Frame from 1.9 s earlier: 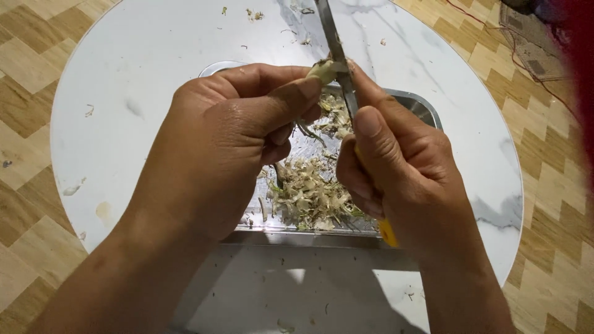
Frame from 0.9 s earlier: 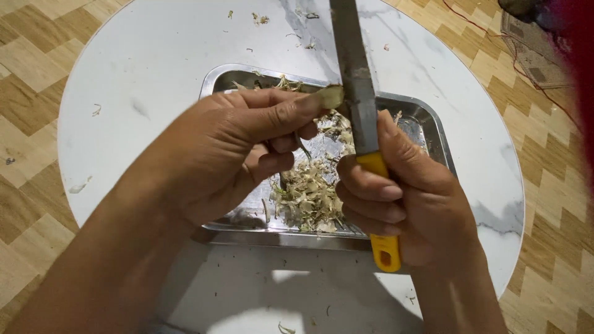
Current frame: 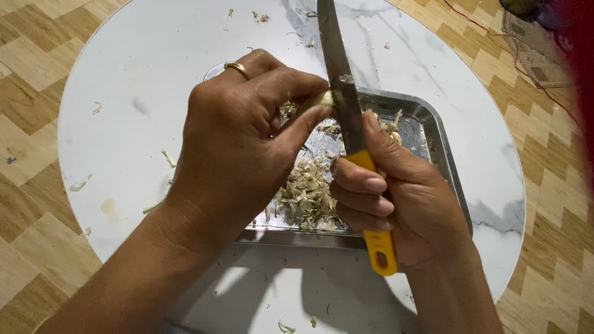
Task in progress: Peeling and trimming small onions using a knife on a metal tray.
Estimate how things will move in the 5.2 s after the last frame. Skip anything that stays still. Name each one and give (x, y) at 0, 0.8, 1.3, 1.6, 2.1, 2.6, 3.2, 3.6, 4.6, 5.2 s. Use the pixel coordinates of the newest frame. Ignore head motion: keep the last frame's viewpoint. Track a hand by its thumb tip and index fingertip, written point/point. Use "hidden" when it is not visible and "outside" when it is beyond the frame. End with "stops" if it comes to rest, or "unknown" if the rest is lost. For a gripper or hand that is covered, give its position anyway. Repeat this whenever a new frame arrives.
yellow-handled knife: (353, 135) (352, 137) (356, 135) (355, 137) (357, 137) (349, 139) (350, 140) (341, 139) (329, 142) (348, 135)
left hand: (327, 107)/(324, 91) (332, 104)/(322, 105) (337, 104)/(327, 105) (335, 99)/(321, 102) (328, 109)/(320, 100) (327, 107)/(324, 103) (317, 112)/(324, 103) (321, 110)/(318, 103) (302, 132)/(317, 126) (313, 104)/(302, 142)
right hand: (369, 120)/(343, 127) (365, 130)/(330, 113) (374, 127)/(336, 112) (372, 124)/(335, 106) (369, 124)/(329, 106) (365, 126)/(326, 105) (364, 127)/(328, 102) (355, 134)/(316, 104) (343, 147)/(316, 105) (349, 143)/(338, 79)

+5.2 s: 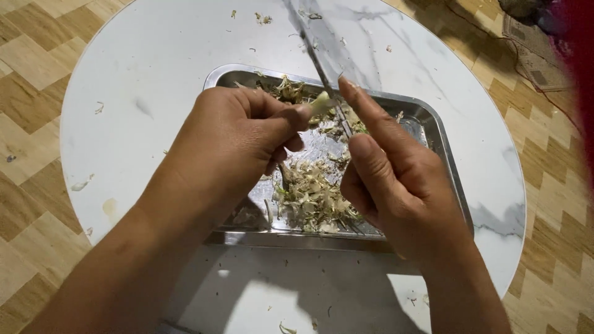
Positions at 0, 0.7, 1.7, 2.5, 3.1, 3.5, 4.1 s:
yellow-handled knife: (351, 137) (335, 134) (338, 135) (361, 127) (336, 131) (332, 135) (328, 140)
small pale green onion: (318, 104) (317, 103) (312, 112) (309, 112) (312, 113) (315, 107) (312, 102)
left hand: (316, 107)/(305, 144) (301, 121)/(306, 126) (293, 129)/(292, 139) (291, 123)/(289, 131) (297, 128)/(299, 138) (304, 117)/(296, 130) (302, 116)/(293, 125)
right hand: (353, 146)/(341, 82) (345, 150)/(330, 94) (349, 147)/(325, 95) (363, 136)/(334, 96) (343, 147)/(326, 102) (343, 148)/(330, 93) (337, 154)/(327, 90)

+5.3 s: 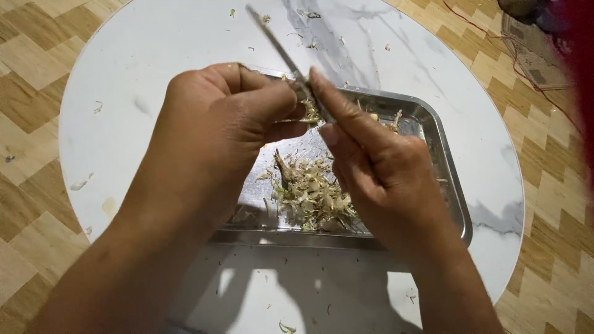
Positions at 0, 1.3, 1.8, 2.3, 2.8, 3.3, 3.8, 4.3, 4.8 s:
yellow-handled knife: (329, 122) (374, 112) (338, 128) (334, 126) (320, 139) (324, 139) (324, 139) (335, 124) (331, 126)
small pale green onion: (297, 89) (302, 106) (307, 108) (305, 108) (309, 108) (308, 112) (308, 113) (310, 119) (301, 116)
left hand: (302, 95)/(292, 103) (291, 113)/(282, 110) (305, 131)/(298, 113) (308, 131)/(321, 126) (303, 153)/(323, 138) (305, 154)/(317, 157) (306, 147)/(316, 144) (310, 146)/(328, 141) (295, 143)/(315, 138)
right hand: (328, 138)/(319, 77) (377, 114)/(359, 81) (348, 134)/(323, 88) (345, 135)/(317, 94) (335, 147)/(310, 92) (334, 147)/(312, 86) (331, 148)/(310, 92) (347, 136)/(321, 102) (340, 143)/(311, 99)

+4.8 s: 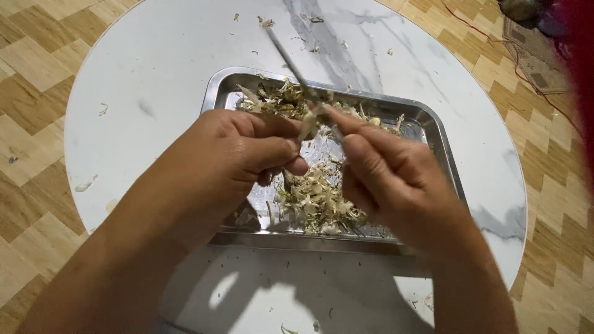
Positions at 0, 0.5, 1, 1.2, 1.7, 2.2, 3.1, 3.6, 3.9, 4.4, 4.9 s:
yellow-handled knife: (338, 136) (341, 137) (337, 137) (323, 152) (358, 130) (336, 144) (359, 127) (313, 154) (340, 136) (338, 140) (341, 141)
small pale green onion: (308, 125) (309, 132) (308, 131) (304, 130) (309, 132) (303, 135) (292, 125) (296, 125) (297, 130) (299, 108) (300, 99)
left hand: (301, 153)/(322, 147) (299, 152)/(318, 165) (301, 151)/(314, 161) (294, 149)/(311, 154) (304, 153)/(317, 151) (294, 161)/(307, 163) (291, 148)/(301, 136) (288, 149)/(295, 137) (286, 149)/(302, 136) (296, 131)/(305, 120) (298, 121)/(306, 106)
right hand: (347, 154)/(317, 109) (351, 153)/(320, 120) (350, 152)/(318, 115) (333, 163)/(305, 110) (362, 141)/(338, 107) (348, 158)/(315, 123) (362, 136)/(339, 164) (331, 172)/(307, 122) (350, 156)/(324, 112) (350, 152)/(329, 93) (349, 156)/(331, 87)

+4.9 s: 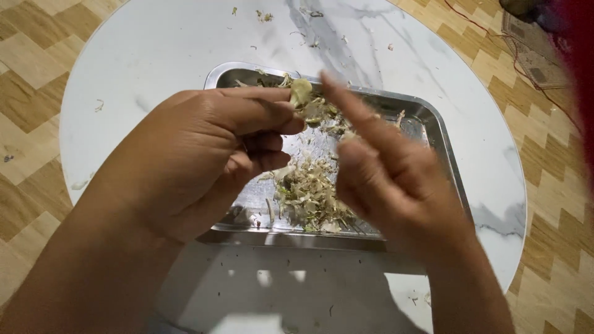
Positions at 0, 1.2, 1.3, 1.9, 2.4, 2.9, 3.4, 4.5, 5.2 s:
yellow-handled knife: (342, 135) (338, 119) (335, 134) (313, 151) (329, 141) (332, 135) (327, 135) (324, 138) (324, 139)
small pale green onion: (300, 93) (288, 111) (291, 111) (301, 122) (299, 123) (295, 120) stops
left hand: (298, 115)/(306, 100) (293, 131)/(300, 126) (291, 134)/(299, 127) (294, 144)/(307, 129) (294, 139)/(301, 133) (285, 147)/(300, 149) (281, 144)/(297, 139) (281, 138)/(300, 137) (285, 135)/(303, 135)
right hand: (350, 150)/(332, 80) (340, 139)/(342, 114) (334, 148)/(334, 81) (328, 162)/(307, 100) (342, 152)/(309, 111) (348, 149)/(313, 106) (347, 150)/(313, 103) (339, 154)/(306, 111) (335, 151)/(306, 105)

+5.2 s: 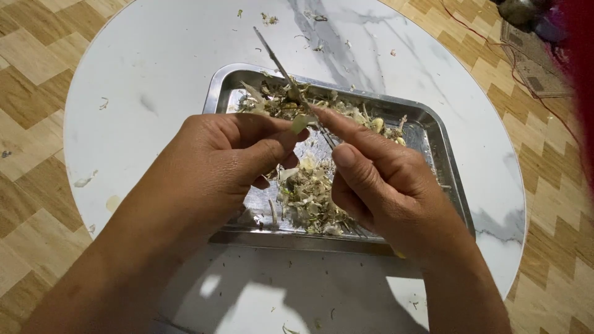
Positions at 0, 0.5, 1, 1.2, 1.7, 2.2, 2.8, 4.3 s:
yellow-handled knife: (330, 144) (333, 146) (336, 141) (338, 143) (330, 155) (392, 135) (374, 140) (386, 160)
small pale green onion: (299, 124) (298, 134) (308, 123) (315, 111) (318, 126) (376, 105) (345, 116) (338, 135)
left hand: (292, 139)/(309, 139) (295, 160)/(316, 157) (304, 154)/(328, 131) (304, 151)/(323, 154) (305, 159)/(314, 174) (304, 160)/(298, 169) (334, 116)/(348, 121) (313, 160)/(345, 145)
right hand: (343, 156)/(313, 109) (342, 161)/(311, 116) (355, 159)/(317, 118) (354, 162)/(320, 111) (353, 168)/(318, 128) (406, 131)/(353, 108) (387, 128)/(345, 129) (405, 162)/(350, 119)

